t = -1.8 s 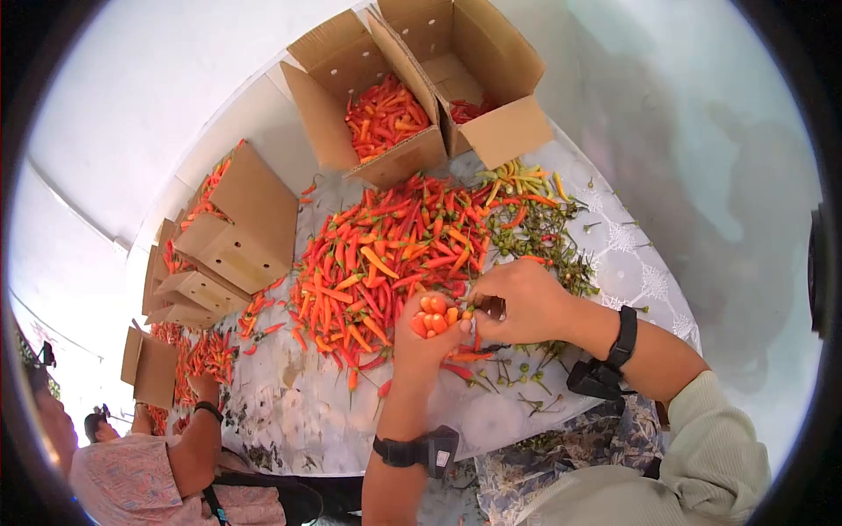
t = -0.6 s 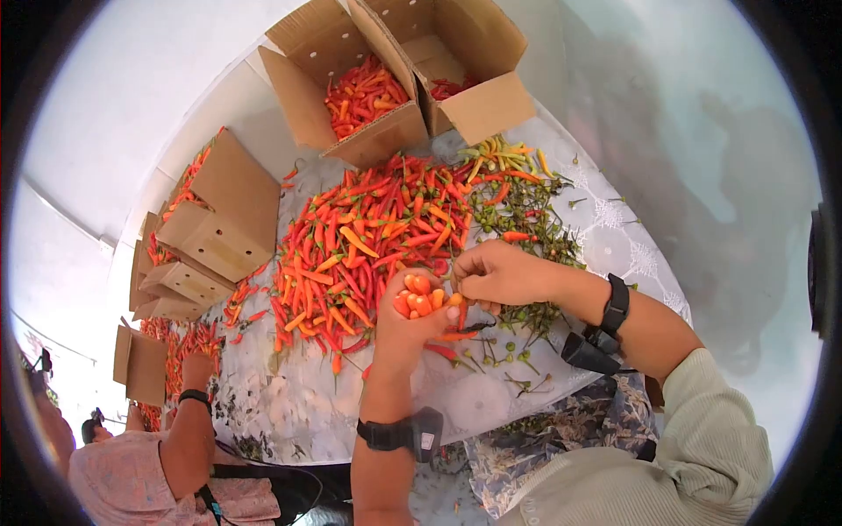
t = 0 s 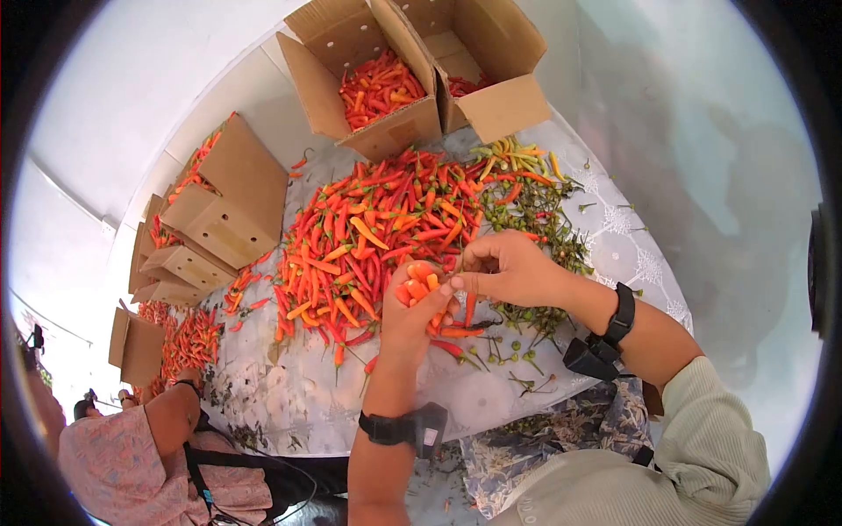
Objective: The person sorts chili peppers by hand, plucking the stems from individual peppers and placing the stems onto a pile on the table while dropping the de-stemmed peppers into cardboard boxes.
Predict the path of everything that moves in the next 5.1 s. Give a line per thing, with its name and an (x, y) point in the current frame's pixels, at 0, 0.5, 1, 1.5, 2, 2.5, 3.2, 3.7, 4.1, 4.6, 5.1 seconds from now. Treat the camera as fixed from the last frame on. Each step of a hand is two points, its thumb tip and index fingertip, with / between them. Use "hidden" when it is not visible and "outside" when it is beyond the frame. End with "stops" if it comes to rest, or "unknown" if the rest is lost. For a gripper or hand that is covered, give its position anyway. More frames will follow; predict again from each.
bunch of orange chili peppers: (420, 285) (419, 287) (409, 283) (409, 281) (411, 283) (417, 283) (424, 291) (422, 285) (407, 279) (404, 277) (420, 282)
short orange chili pepper: (529, 237) (529, 237) (529, 237) (496, 255) (455, 278) (445, 282) (456, 292) (451, 286) hidden hidden hidden
orange-red chili pepper: (470, 308) (470, 308) (470, 308) (470, 308) (470, 308) (470, 308) (470, 308) (470, 308) (470, 308) (450, 285) (441, 280)
left hand: (446, 286)/(435, 272) (438, 282)/(435, 272) (431, 287)/(424, 271) (430, 282)/(421, 270) (432, 282)/(424, 269) (446, 288)/(427, 270) (450, 299)/(435, 277) (448, 290)/(431, 273) (433, 288)/(412, 259) (426, 281)/(412, 261) (452, 292)/(430, 270)
right hand: (459, 284)/(469, 280) (464, 278)/(458, 270) (527, 206)/(529, 192) (511, 227)/(510, 211) (464, 264)/(458, 255) (460, 277)/(460, 267) (462, 270)/(459, 280) (465, 267)/(469, 255) (487, 259)/(476, 245) (467, 279)/(460, 261) (459, 276)/(461, 267)

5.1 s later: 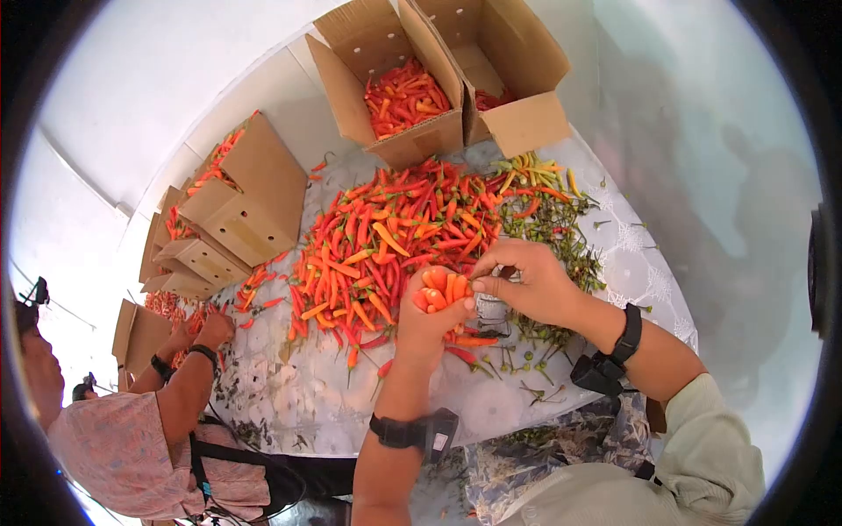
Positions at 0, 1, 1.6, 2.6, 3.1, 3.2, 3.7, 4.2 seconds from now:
bunch of orange chili peppers: (441, 289) (405, 286) (411, 285) (439, 289) (448, 296) (449, 298) (441, 292) (435, 288)
slender orange chili pepper: (475, 342) (475, 342) (495, 306) (463, 303) (474, 304) (474, 307) (467, 300) hidden
left hand: (471, 301)/(450, 279) (427, 289)/(415, 272) (433, 289)/(422, 270) (456, 293)/(447, 271) (474, 313)/(455, 279) (472, 314)/(455, 279) (462, 307)/(445, 275) (462, 300)/(444, 274)
right hand: (480, 285)/(482, 277) (500, 248)/(504, 219) (501, 303)/(494, 290) (478, 285)/(478, 278) (481, 290)/(481, 294) (480, 286)/(480, 293) (478, 284)/(476, 287) (477, 285)/(478, 283)

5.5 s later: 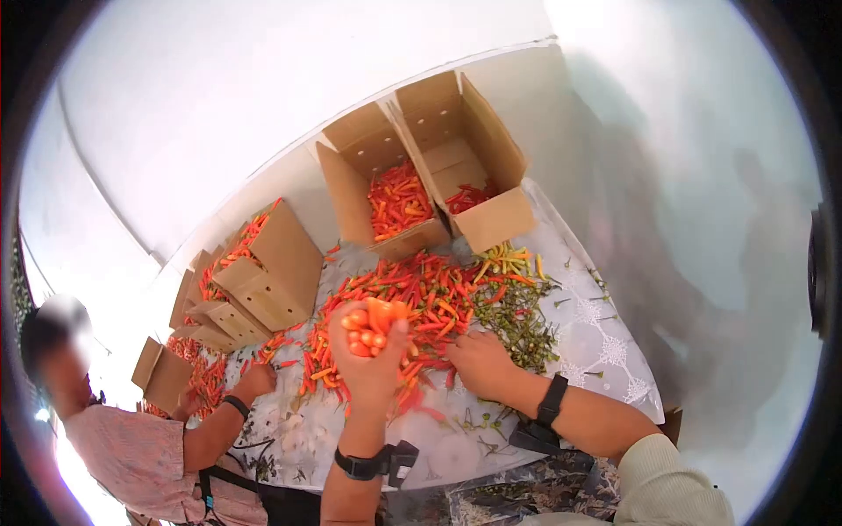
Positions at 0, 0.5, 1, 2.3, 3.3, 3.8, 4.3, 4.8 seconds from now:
bunch of orange chili peppers: (372, 327) (167, 336) hidden hidden hidden hidden hidden hidden
thin red chili pepper: hidden hidden hidden (427, 372) (425, 376) (413, 359) (409, 355) (415, 360)
small red-orange chili pepper: hidden hidden hidden (442, 375) (442, 375) (442, 375) (437, 366) (431, 356)
left hand: (401, 322)/(366, 307) (158, 262)/(142, 301) (381, 222)/(355, 196) (419, 357)/(437, 354) (427, 358)/(436, 358) (404, 347)/(415, 344) (396, 343)/(404, 340) (402, 344)/(413, 342)
right hand: (463, 366)/(456, 359) (457, 378)/(458, 371) (458, 374)/(454, 365) (434, 344)/(438, 345) (433, 348)/(436, 358) (457, 332)/(456, 327) (452, 388)/(447, 384) (443, 336)/(440, 337)

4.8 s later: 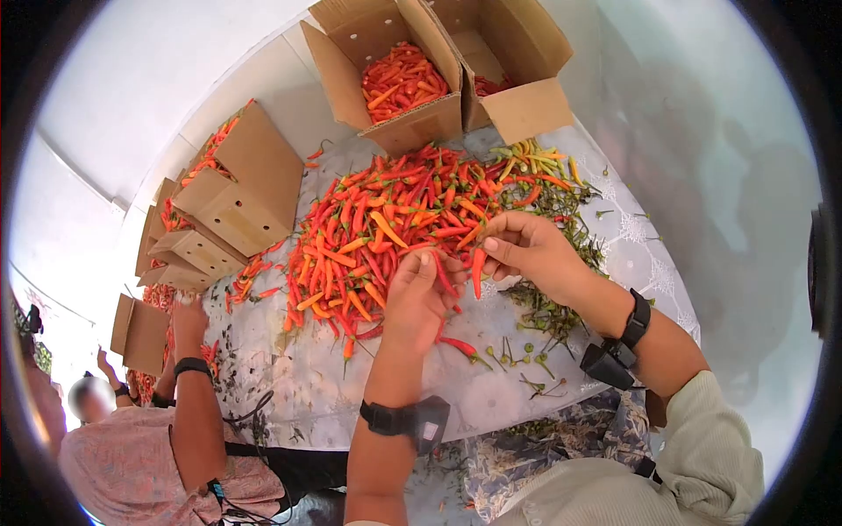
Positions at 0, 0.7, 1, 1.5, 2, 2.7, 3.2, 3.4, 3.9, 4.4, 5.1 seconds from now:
thin red chili pepper: (443, 276) (454, 274) (459, 276) (459, 280) (487, 240) (543, 156) (510, 38) hidden hidden hidden hidden
small red-orange chili pepper: (478, 270) (466, 277) (474, 278) (477, 282) (473, 276) (468, 268) (460, 263) (456, 258) (421, 265) hidden hidden
curved red chili pepper: (458, 345) (458, 345) (458, 345) (458, 345) (458, 345) (458, 345) (458, 345) (458, 345) (455, 345) (457, 294) (455, 284)
left hand: (424, 254)/(439, 253) (468, 276)/(469, 266) (471, 280)/(475, 271) (475, 283)/(474, 273) (489, 299)/(489, 275) (460, 272)/(465, 268) (449, 267)/(459, 257) (446, 264)/(458, 253) (405, 253)/(426, 245) (436, 260)/(446, 269) (454, 279)/(456, 271)
right hand: (487, 242)/(480, 244) (475, 269)/(480, 262) (479, 261)/(481, 269) (495, 239)/(497, 241) (481, 289)/(474, 274) (563, 182)/(580, 178) (549, 79)/(554, 67) (510, 198)/(510, 188) (473, 358)/(478, 338) (474, 291)/(463, 268) (470, 277)/(474, 270)

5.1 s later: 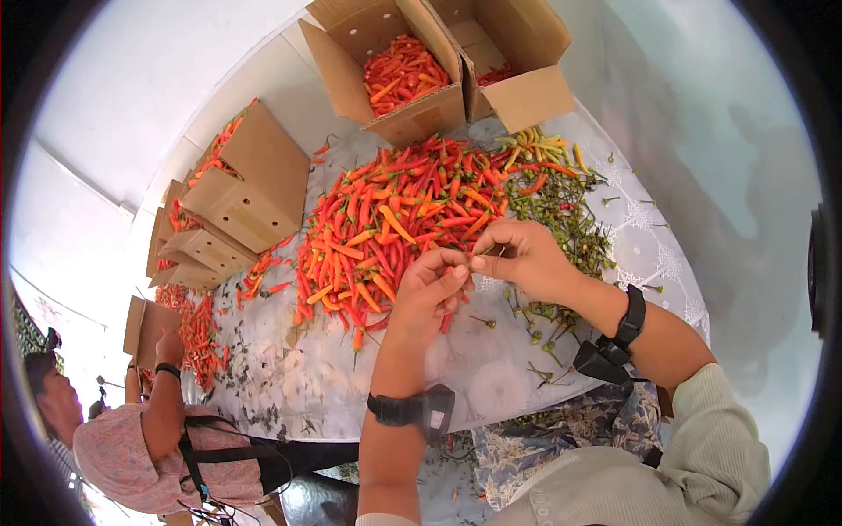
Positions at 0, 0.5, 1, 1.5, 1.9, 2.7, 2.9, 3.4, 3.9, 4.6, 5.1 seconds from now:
heap of green chili stems: (563, 224) (563, 224) (563, 224) (563, 224) (563, 224) (571, 233) (571, 223) (604, 212) (577, 219) (551, 212) (551, 212)
left hand: (460, 268)/(462, 260) (460, 266)/(463, 261) (457, 266)/(460, 257) (468, 265)/(462, 263) (470, 267)/(471, 264) (452, 260)/(452, 266) (450, 257)/(451, 263) (471, 261)/(475, 269) (486, 269)/(484, 271) (452, 250)/(462, 264) (461, 257)/(465, 267)
right hand: (475, 266)/(479, 259) (476, 253)/(480, 259) (493, 233)/(493, 225) (482, 268)/(480, 261) (485, 265)/(492, 261) (536, 319)/(532, 288) (558, 292)/(555, 277) (605, 260)/(614, 216) (611, 279)/(607, 268) (673, 191)/(669, 183) (589, 201)/(591, 191)

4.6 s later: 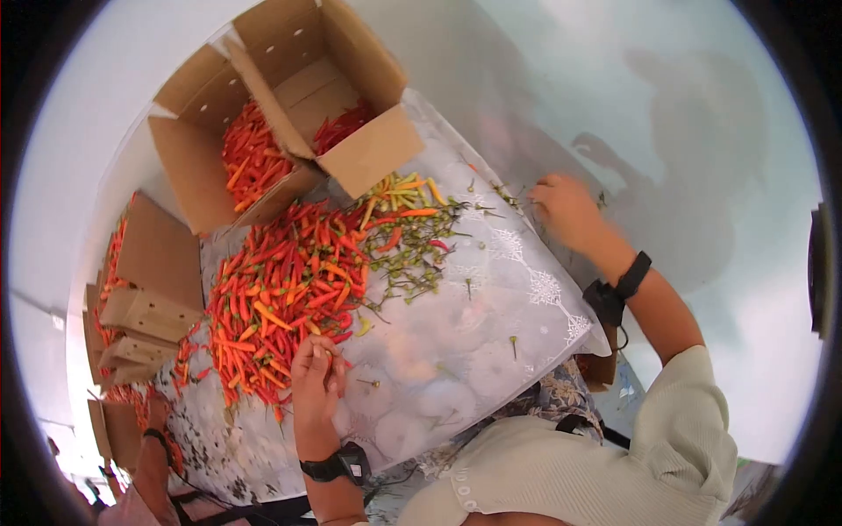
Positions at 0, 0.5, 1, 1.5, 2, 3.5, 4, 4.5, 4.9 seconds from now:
heap of green chili stems: (414, 260) (414, 260) (409, 265) (404, 254) (460, 211) (400, 254) hidden hidden hidden
left hand: (317, 344)/(330, 350) (325, 348)/(333, 353) (339, 354)/(340, 354) (341, 355)/(343, 357) (342, 356)/(346, 357) (356, 363)/(357, 361) (350, 359)/(358, 359) (191, 365)/(191, 364) (212, 358)/(205, 351)
right hand: (540, 210)/(535, 202) (443, 249)/(444, 238) (416, 292)/(402, 267) (404, 290)/(391, 273) (457, 250)/(447, 239) (397, 271)/(390, 262) (528, 205)/(520, 191) (259, 331)/(235, 288) (236, 334)/(226, 286)

